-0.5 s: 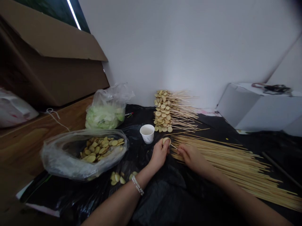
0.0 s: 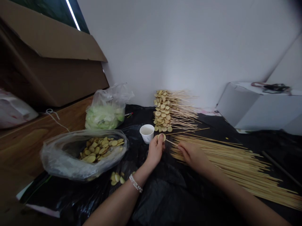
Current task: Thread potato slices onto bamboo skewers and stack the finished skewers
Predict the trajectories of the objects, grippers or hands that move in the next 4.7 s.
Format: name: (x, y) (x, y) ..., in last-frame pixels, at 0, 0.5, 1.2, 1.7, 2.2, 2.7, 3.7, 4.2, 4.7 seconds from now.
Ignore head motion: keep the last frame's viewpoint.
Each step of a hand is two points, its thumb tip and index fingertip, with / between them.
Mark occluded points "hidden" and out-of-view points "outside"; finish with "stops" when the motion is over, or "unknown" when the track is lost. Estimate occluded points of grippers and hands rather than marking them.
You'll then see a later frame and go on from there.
bamboo skewer: (176, 145) (174, 145) (181, 141) (182, 141) (182, 141) (183, 141) (184, 140) (187, 142) (188, 143)
round potato slice: (163, 138) (168, 138) (176, 137) (175, 137) (176, 137) (176, 137) (178, 137) (181, 140) (181, 142)
round potato slice: hidden hidden (168, 147) (170, 143) (165, 144) (163, 142) (163, 137) (162, 137) (161, 136)
right hand: (178, 147)/(178, 153) (177, 148)/(177, 154) (180, 143)/(179, 149) (180, 143)/(178, 147) (180, 142)/(178, 146) (181, 142)/(179, 147) (182, 142)/(182, 146) (187, 143)/(187, 148) (188, 143)/(186, 147)

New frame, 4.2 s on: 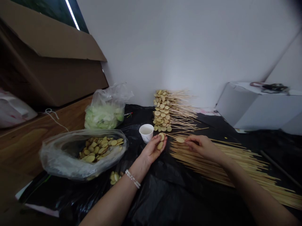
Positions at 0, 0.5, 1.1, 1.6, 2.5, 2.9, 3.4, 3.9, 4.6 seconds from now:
bamboo skewer: (186, 142) (187, 142) (188, 144) (188, 144) (185, 145) (185, 146) (185, 147) (184, 148) (182, 147)
round potato slice: (180, 140) (181, 141) (181, 142) (182, 143) (181, 144) (179, 145) (179, 146) (178, 146) (177, 145)
right hand: (187, 142)/(186, 147) (188, 143)/(185, 146) (188, 144)/(185, 147) (189, 143)/(186, 147) (187, 144)/(188, 151) (186, 145)/(187, 151) (185, 146)/(186, 151) (184, 148)/(186, 153) (183, 147)/(185, 152)

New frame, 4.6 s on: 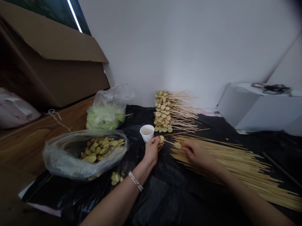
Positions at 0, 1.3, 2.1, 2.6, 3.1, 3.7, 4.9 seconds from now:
round potato slice: (161, 139) (163, 139) (164, 139) (164, 140) (168, 141) (168, 140) (172, 135)
left hand: (162, 136)/(162, 138) (163, 137)/(164, 139) (164, 138)/(165, 139) (165, 138)/(165, 139) (169, 139)/(170, 142) (169, 138)/(171, 140) (167, 138)/(167, 137)
right hand: (184, 148)/(186, 153) (181, 151)/(184, 155) (180, 151)/(183, 156) (180, 151)/(182, 155) (178, 150)/(180, 154) (177, 149)/(179, 153) (183, 144)/(185, 148)

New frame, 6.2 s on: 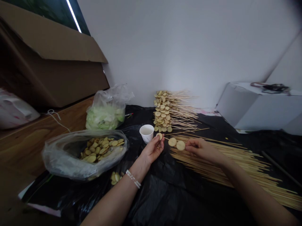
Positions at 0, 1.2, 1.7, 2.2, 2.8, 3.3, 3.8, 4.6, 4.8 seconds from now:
bamboo skewer: (186, 148) (184, 148) (185, 149) (184, 150) (182, 149) (180, 147) (188, 146) stops
round potato slice: (159, 136) (160, 138) (162, 138) (161, 138) (162, 138) (161, 137) (166, 139) (159, 136) (160, 136)
right hand: (185, 148)/(189, 152) (184, 149)/(187, 153) (185, 149)/(188, 154) (185, 150)/(187, 156) (182, 148)/(184, 153) (182, 147)/(182, 153) (190, 146)/(192, 152) stops

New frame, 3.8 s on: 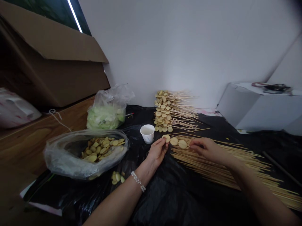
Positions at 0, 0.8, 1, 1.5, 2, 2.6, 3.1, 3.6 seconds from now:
round potato slice: (166, 139) (160, 136) (160, 136) (161, 136) stops
right hand: (190, 146)/(192, 152) (191, 147)/(193, 153) (191, 147)/(193, 154) (190, 147)/(193, 154) (189, 148)/(191, 155) (186, 148)/(186, 154) (187, 147)/(188, 153) (185, 148)/(185, 155)

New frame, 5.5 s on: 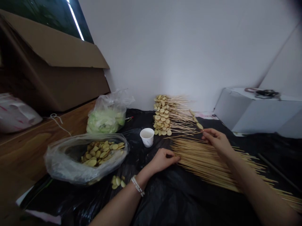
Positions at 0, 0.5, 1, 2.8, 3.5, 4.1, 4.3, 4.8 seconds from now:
bamboo skewer: (204, 131) (223, 126) (184, 121) (177, 122) stops
round potato slice: (200, 126) (218, 122) (178, 119) (166, 118) stops
round potato slice: (195, 119) (213, 115) (172, 116) (161, 116) stops
round potato slice: (192, 113) (210, 109) (166, 112) (157, 114) stops
bamboo skewer: (185, 135) (185, 135) (185, 135) (185, 135) (190, 136) (198, 138) stops
right hand: (202, 133)/(202, 132) (221, 128)/(221, 127) (183, 122)/(182, 122) (201, 137)/(196, 133) (200, 138)/(197, 134) (204, 140)/(205, 142) (196, 146)/(197, 145) (199, 145)/(194, 147)

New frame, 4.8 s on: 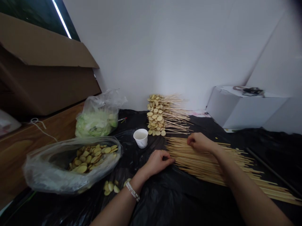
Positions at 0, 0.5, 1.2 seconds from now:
bamboo skewer: (189, 139) (187, 138) (178, 138)
right hand: (192, 144)/(188, 146) (191, 143)/(189, 145) (179, 141)/(178, 143)

